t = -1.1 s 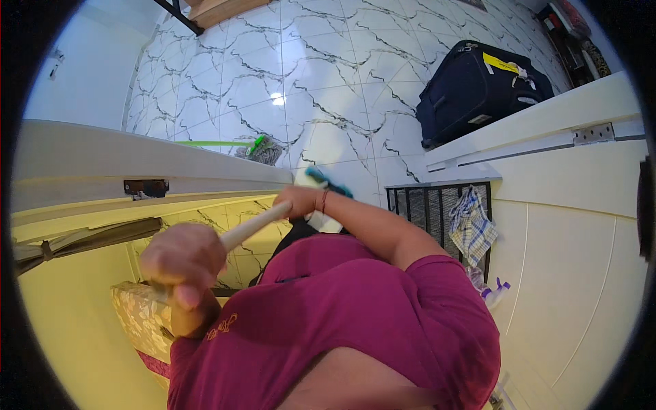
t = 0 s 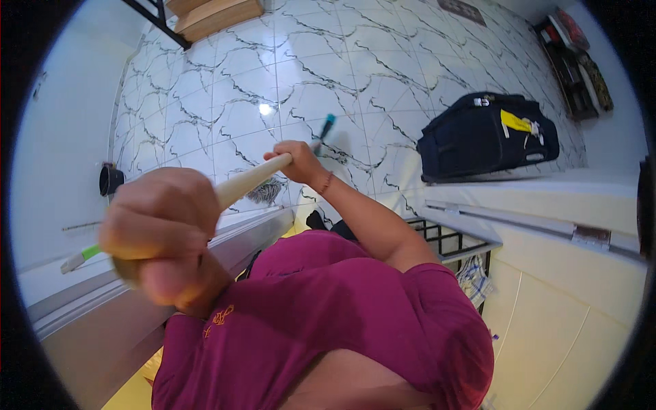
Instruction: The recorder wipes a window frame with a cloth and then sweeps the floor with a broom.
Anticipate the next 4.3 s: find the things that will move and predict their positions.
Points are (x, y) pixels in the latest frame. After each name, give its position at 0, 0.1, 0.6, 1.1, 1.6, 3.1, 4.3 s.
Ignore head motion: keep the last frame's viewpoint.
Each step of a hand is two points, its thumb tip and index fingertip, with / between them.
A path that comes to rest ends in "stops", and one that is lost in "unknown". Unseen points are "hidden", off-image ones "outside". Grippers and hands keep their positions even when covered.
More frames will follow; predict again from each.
teal broom with cream handle: (272, 168) (270, 168) (256, 119) (261, 111) (210, 92) (218, 86) (162, 130)
left hand: (178, 296)/(199, 241) (97, 252)/(142, 220) (213, 97)/(213, 112) (190, 64)/(211, 84) (118, 73)/(136, 81) (151, 23)/(166, 40) (114, 75)/(119, 89)
right hand: (268, 159)/(284, 162) (278, 167)/(294, 168) (252, 139)/(267, 137) (276, 128)/(290, 127) (244, 114)/(259, 110) (266, 116)/(269, 120) (203, 147)/(202, 150)

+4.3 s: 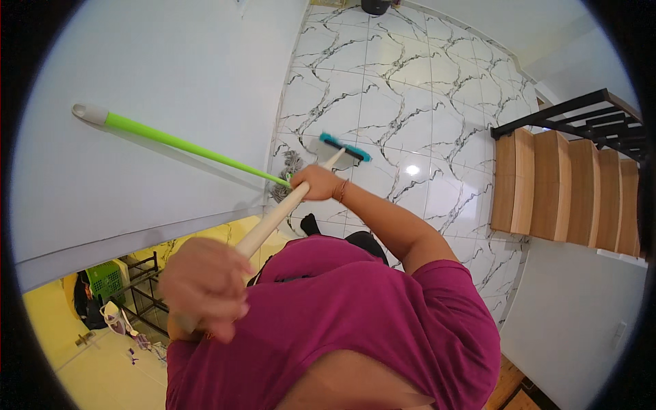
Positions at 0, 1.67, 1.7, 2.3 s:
teal broom with cream handle: (284, 209) (340, 203) (343, 209) (339, 171)
left hand: (241, 338)/(239, 309) (429, 309)/(393, 296) (434, 332)/(397, 311) (402, 255)/(382, 250)
right hand: (294, 204)/(297, 194) (321, 198)/(323, 191) (324, 208)/(325, 201) (320, 172)/(325, 166)

